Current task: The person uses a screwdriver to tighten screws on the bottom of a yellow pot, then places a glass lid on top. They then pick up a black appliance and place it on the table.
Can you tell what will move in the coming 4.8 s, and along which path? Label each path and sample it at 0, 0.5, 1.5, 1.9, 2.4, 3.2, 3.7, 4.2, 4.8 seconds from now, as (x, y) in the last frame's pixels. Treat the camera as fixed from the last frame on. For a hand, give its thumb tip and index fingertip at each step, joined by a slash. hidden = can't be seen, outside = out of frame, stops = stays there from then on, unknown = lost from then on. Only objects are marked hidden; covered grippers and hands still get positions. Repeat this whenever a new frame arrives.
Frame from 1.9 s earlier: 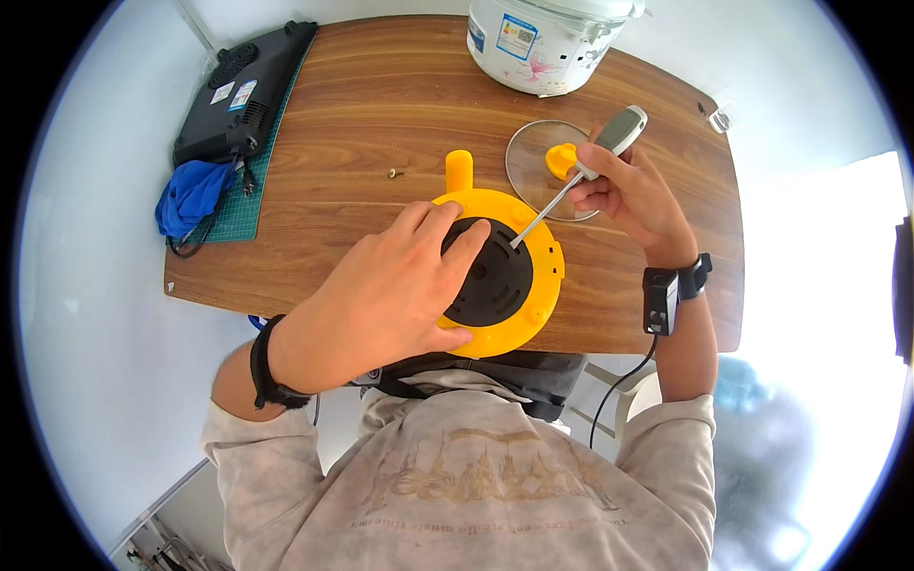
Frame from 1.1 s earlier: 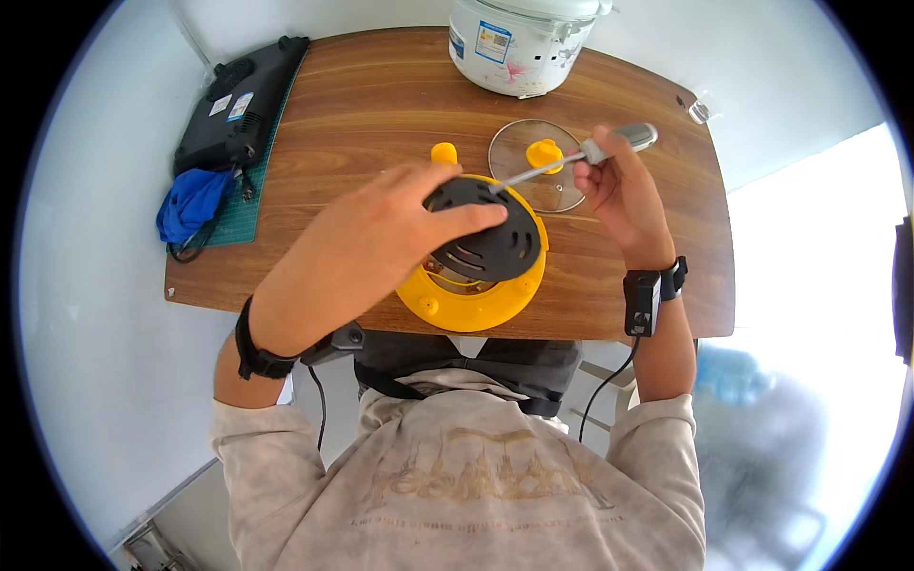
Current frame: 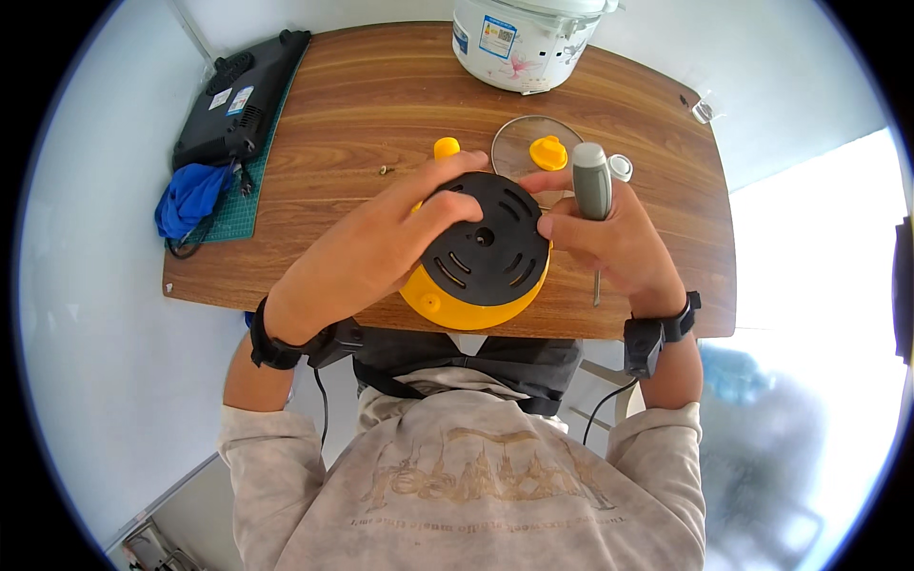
grey-handled screwdriver: (593, 193) (574, 216) (559, 254) (559, 257) (563, 264) (560, 273) (563, 279) (568, 283) (552, 281)
black round vented base plate: (484, 238) (468, 244) (474, 258) (476, 260) (477, 266) (473, 275) (475, 281) stops
left hand: (438, 239)/(470, 204) (440, 299)/(450, 204) (451, 310)/(467, 221) (453, 310)/(469, 221) (451, 316)/(470, 229) (448, 327)/(460, 275) (446, 353)/(455, 297) (448, 371)/(479, 300) (439, 367)/(474, 303)
right hand: (541, 222)/(528, 190) (522, 239)/(515, 210) (537, 269)/(520, 215) (538, 275)/(520, 215) (535, 281)/(521, 226) (528, 293)/(514, 235) (530, 299)/(517, 251) (533, 303)/(522, 253) (527, 292)/(515, 251)

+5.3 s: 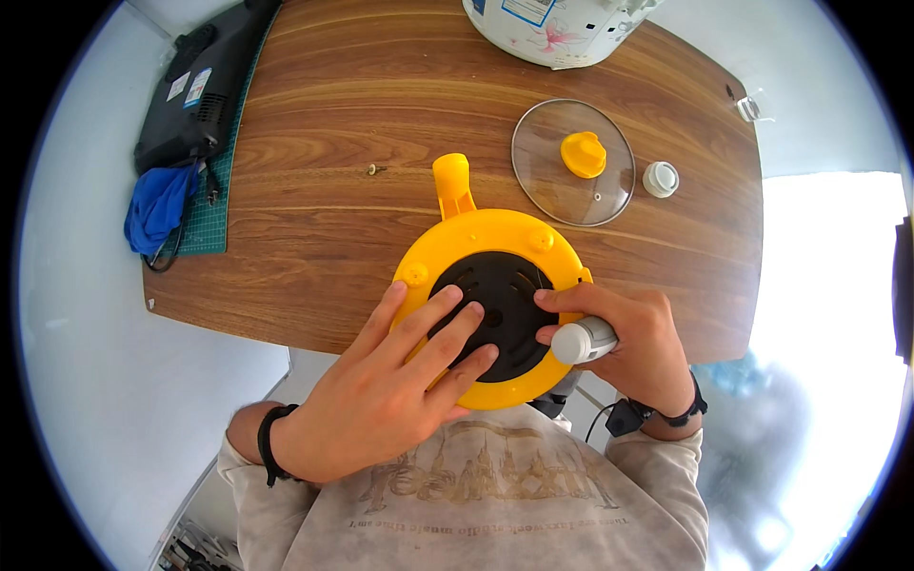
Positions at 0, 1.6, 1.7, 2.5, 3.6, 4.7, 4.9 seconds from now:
grey-handled screwdriver: (586, 340) (656, 284) (655, 282) (666, 292) (661, 296) (658, 304) (657, 304)
black round vented base plate: (493, 317) (495, 296) stops
small metal screw: (376, 168) hidden hidden (490, 325) hidden hidden hidden
left hand: (453, 418)/(489, 360) (364, 174)/(368, 166) (360, 175)/(365, 167) (471, 314)/(472, 300) (487, 317)/(484, 301) (481, 313)/(486, 301) (478, 313)/(488, 300)
right hand: (552, 344)/(543, 300) (618, 283)/(623, 263) (617, 285)/(621, 263) (626, 292)/(632, 273) (625, 297)/(631, 275) (620, 307)/(628, 283) (618, 308)/(627, 283)

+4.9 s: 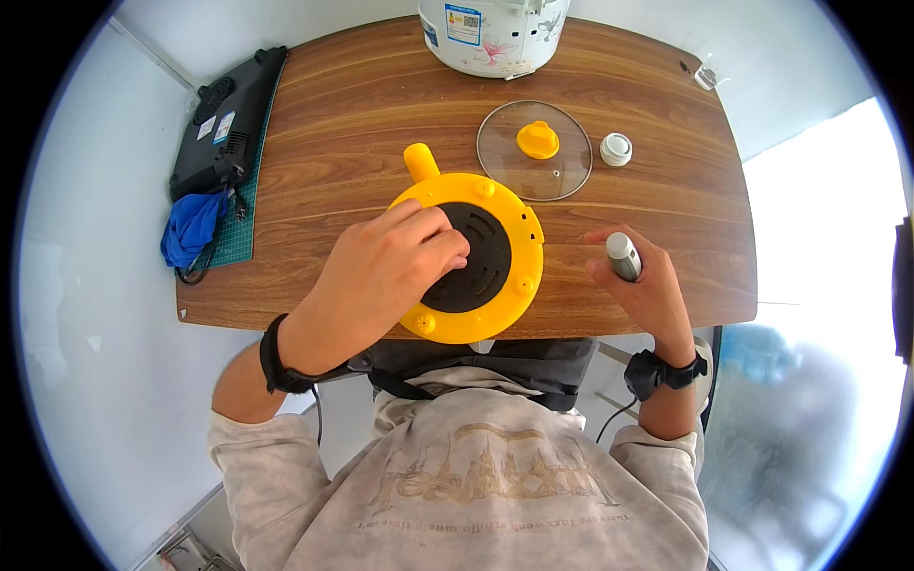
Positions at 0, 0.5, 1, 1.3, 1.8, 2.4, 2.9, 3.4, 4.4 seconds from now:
grey-handled screwdriver: (624, 257) (624, 257) (623, 258) (623, 260) (624, 262) (632, 261) (685, 219) (554, 192) (530, 188)
right hand: (584, 265)/(592, 244) (586, 266)/(592, 243) (585, 267)/(591, 246) (584, 269)/(592, 248) (586, 271)/(592, 247) (590, 270)/(598, 247) (668, 244)/(651, 173) (515, 235)/(529, 147) (477, 234)/(516, 165)

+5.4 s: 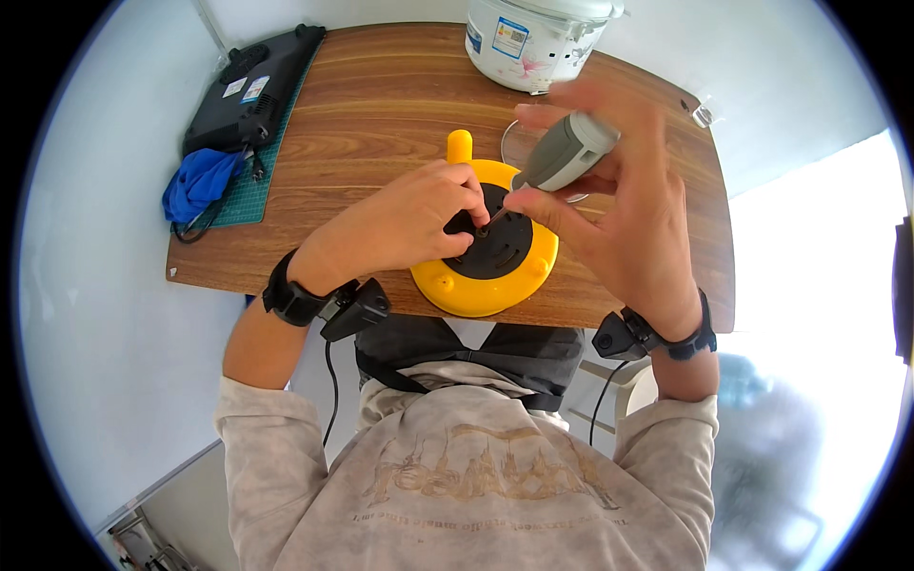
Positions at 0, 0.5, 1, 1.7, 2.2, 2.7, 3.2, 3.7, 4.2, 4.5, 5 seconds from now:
grey-handled screwdriver: (558, 157) (542, 154) (527, 151) (513, 148) (525, 147) (530, 144) (507, 142) (527, 154) stops
left hand: (463, 243)/(469, 224) (462, 240)/(467, 225) (466, 239)/(472, 227) (476, 236)/(469, 221) (473, 238)/(471, 226) (491, 229)/(483, 212) (488, 228)/(482, 214) (484, 230)/(482, 219) (483, 228)/(486, 223) (485, 228)/(484, 224) (508, 209)/(520, 155)
right hand: (519, 198)/(545, 107) (564, 160)/(535, 84) (516, 181)/(525, 111) (535, 156)/(499, 78) (498, 155)/(535, 107) (476, 144)/(548, 122) (511, 148)/(492, 78) (499, 136)/(555, 108) (559, 157)/(508, 105) (501, 151)/(555, 113) (474, 140)/(591, 135)

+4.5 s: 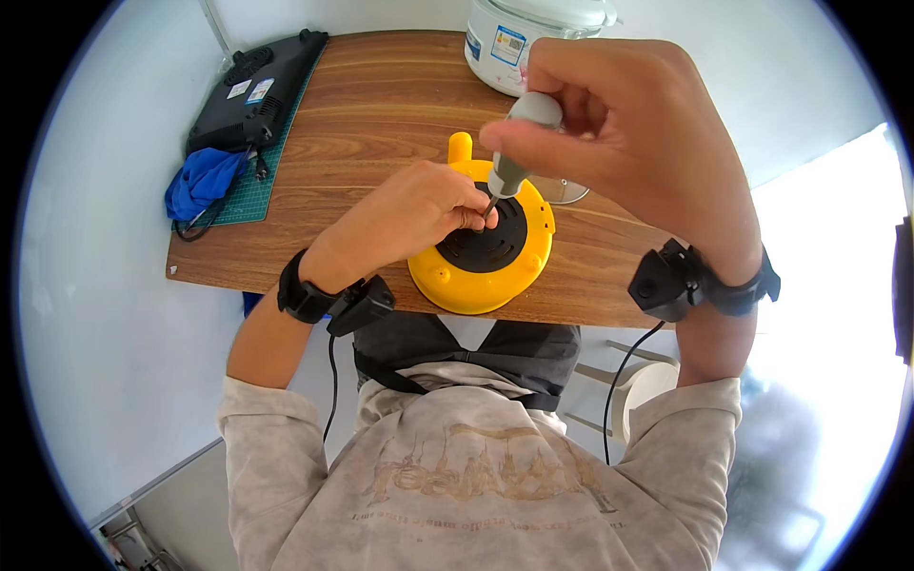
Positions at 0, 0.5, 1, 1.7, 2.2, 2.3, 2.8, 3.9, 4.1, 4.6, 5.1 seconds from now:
left hand: (484, 222)/(484, 219) (507, 198)/(518, 149) (501, 181)/(511, 147) (493, 188)/(524, 157) (499, 207)/(519, 136) (502, 217)/(517, 140) (495, 192)/(518, 150) (478, 188)/(512, 151) (492, 188)/(523, 138) (497, 179)/(518, 144) (502, 202)/(519, 124)
right hand: (502, 141)/(551, 107) (478, 131)/(584, 126) (539, 111)/(504, 83) (485, 144)/(529, 100) (512, 134)/(523, 94) (489, 145)/(539, 108) (512, 152)/(520, 102) (515, 156)/(526, 123) (506, 133)/(556, 110) (510, 136)/(518, 93) (495, 117)/(574, 121)

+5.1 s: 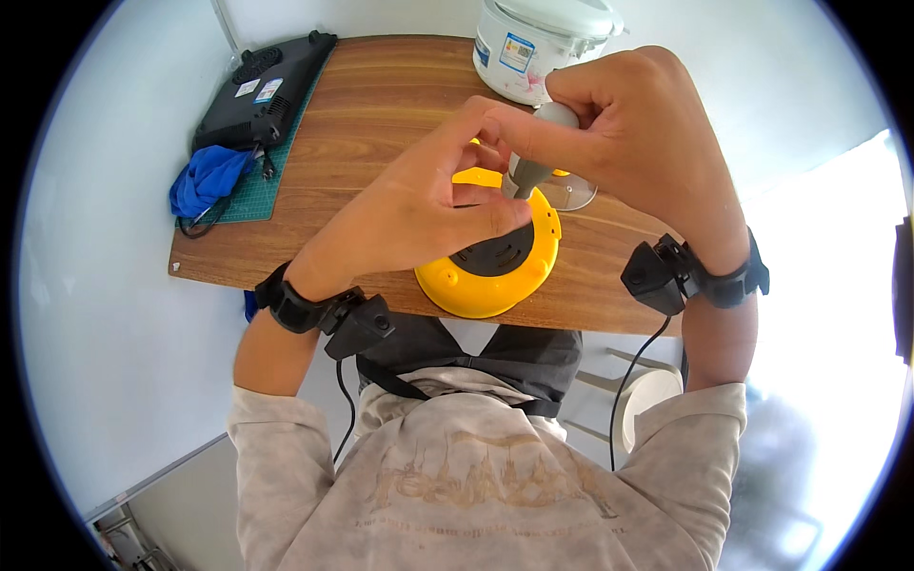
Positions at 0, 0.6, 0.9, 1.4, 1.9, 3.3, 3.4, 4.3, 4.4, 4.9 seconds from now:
grey-handled screwdriver: (533, 157) (532, 164) (532, 169) (536, 155) (527, 145) (527, 158) (526, 158) (519, 171) (517, 174) (503, 181)
left hand: (514, 211)/(532, 135) (483, 191)/(524, 143) (524, 209)/(548, 150) (504, 178)/(535, 111) (534, 185)/(537, 110) (544, 204)/(545, 120) (538, 204)/(542, 118) (513, 238)/(514, 171) (501, 238)/(510, 185) (491, 232)/(498, 212)
right hand: (511, 129)/(586, 135) (542, 164)/(530, 123) (492, 160)/(578, 139) (564, 146)/(541, 116) (509, 146)/(537, 105) (503, 133)/(542, 128) (506, 134)/(543, 129) (480, 152)/(551, 135) (473, 150)/(556, 139) (512, 194)/(510, 139)

